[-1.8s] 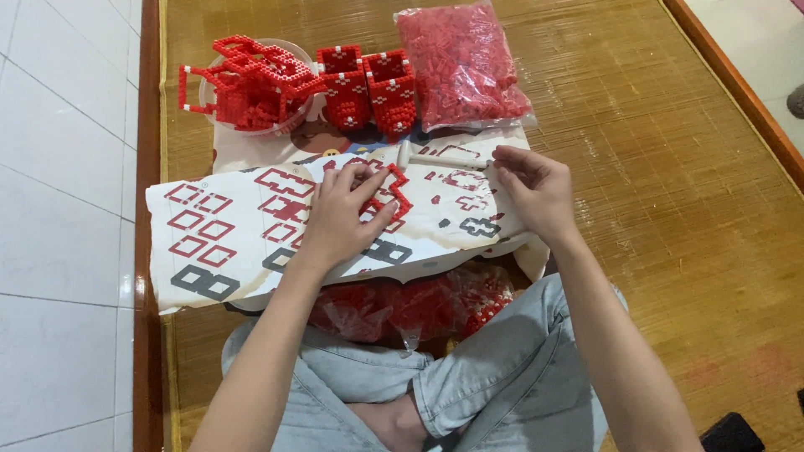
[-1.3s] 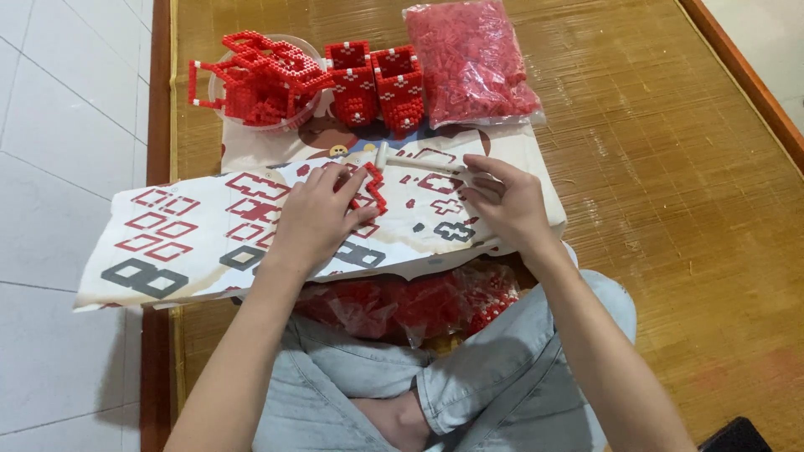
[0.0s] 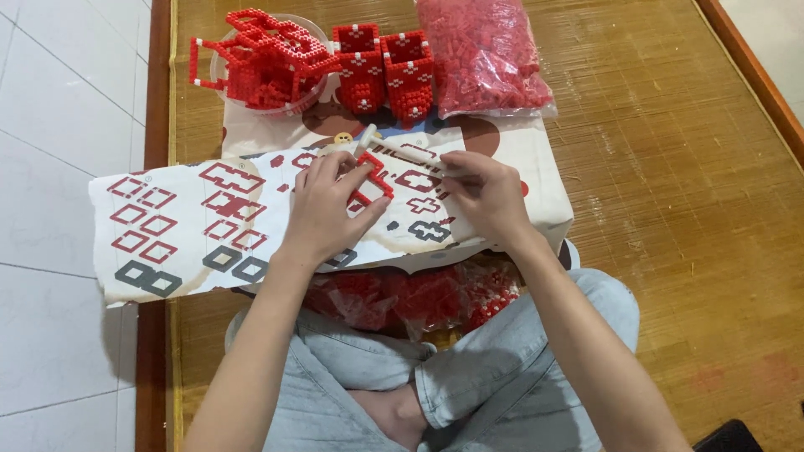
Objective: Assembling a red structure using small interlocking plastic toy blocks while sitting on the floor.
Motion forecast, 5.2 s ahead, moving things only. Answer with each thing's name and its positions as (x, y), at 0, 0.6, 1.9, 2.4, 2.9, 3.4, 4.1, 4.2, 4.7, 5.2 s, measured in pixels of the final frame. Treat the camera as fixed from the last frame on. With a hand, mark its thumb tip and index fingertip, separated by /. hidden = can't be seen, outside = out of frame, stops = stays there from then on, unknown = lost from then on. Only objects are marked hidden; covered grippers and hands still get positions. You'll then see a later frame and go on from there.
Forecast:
flat red block outline frame: (368, 183) (366, 192) (359, 196) (357, 196) (360, 195) (357, 197) stops
small white toy hammer: (402, 152) (399, 154) (385, 151) stops
tiny red block: hidden hidden hidden hidden hidden hidden (380, 176) (369, 164) (366, 173) (362, 179)
tiny red block: hidden hidden hidden hidden hidden hidden (384, 175) (377, 160) stops
left hand: (388, 200)/(370, 170) (393, 216)/(372, 175) (397, 219)/(371, 167) (353, 182)/(363, 157) (371, 183)/(368, 163) (374, 180)/(372, 164) (368, 173)/(372, 161) (356, 165)/(371, 157) (366, 178)/(370, 171) (366, 179)/(366, 176)
right hand: (447, 184)/(442, 158) (446, 175)/(443, 162) (349, 297)/(359, 304) (360, 298)/(366, 309) (369, 295)/(372, 305) (360, 299)/(361, 296) (384, 191)/(387, 178) (377, 169)/(377, 158) (370, 182)/(367, 174) (379, 173)/(380, 166)

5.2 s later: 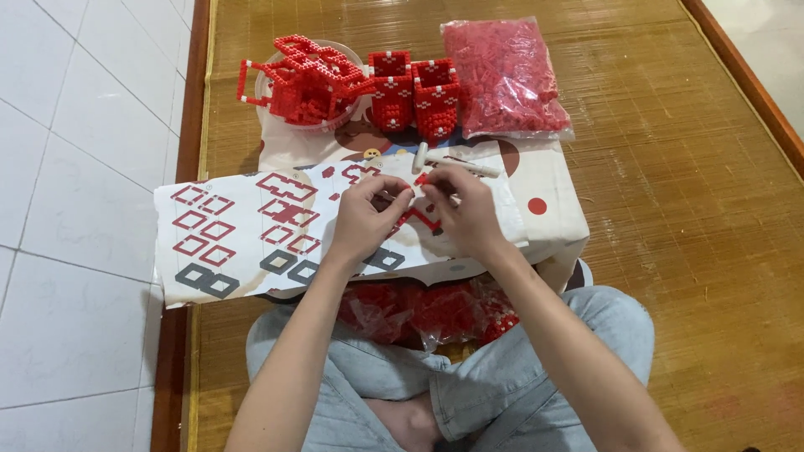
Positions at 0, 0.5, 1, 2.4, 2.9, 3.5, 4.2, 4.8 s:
tiny red block: (422, 180) (463, 183) (479, 184) stops
right hand: (424, 187)/(425, 181) (469, 187)/(469, 181) (487, 182)/(485, 176) (475, 224)/(467, 217) stops

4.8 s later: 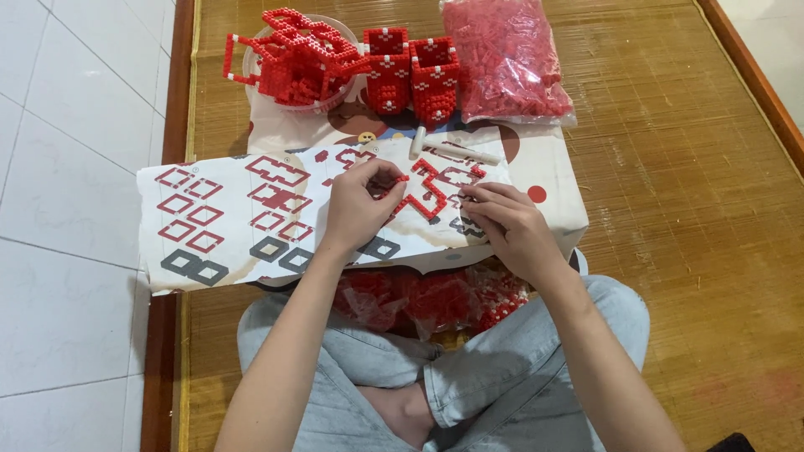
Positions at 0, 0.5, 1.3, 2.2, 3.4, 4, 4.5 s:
right hand: (470, 212)/(461, 207) (472, 211)/(462, 205) (471, 213)/(461, 206) (472, 214)/(471, 209) (475, 184)/(457, 171) (468, 196)/(455, 171) (468, 202)/(457, 172)

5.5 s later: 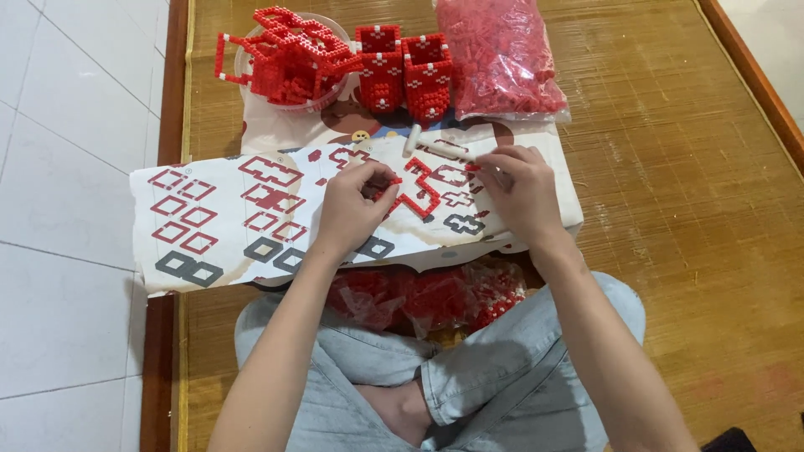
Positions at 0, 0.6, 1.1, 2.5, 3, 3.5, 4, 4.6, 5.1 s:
printed paper instruction sheet: (318, 212) (318, 212) (318, 212) (274, 227) (274, 221) (275, 218) (278, 220) (287, 224) (287, 225)
small white toy hammer: (445, 149) (471, 152) (529, 149) (497, 155) stops
tiny red block: (396, 181) (397, 183) (397, 180) (351, 204) (351, 202) (352, 199) (355, 198) (361, 185) (320, 158)
left hand: (397, 188)/(397, 180) (398, 188)/(397, 180) (397, 187)/(397, 179) (352, 212)/(351, 200) (351, 208)/(350, 198) (353, 206)/(352, 194) (356, 204)/(355, 192) (362, 190)/(361, 182) (329, 171)/(324, 158)
right hand: (482, 168)/(478, 159) (510, 171)/(509, 163) (557, 173)/(559, 165) (441, 223)/(440, 230) (442, 224)/(438, 218) (442, 223)/(438, 215) (445, 221)/(442, 213) (485, 201)/(495, 191) (444, 197)/(443, 178)

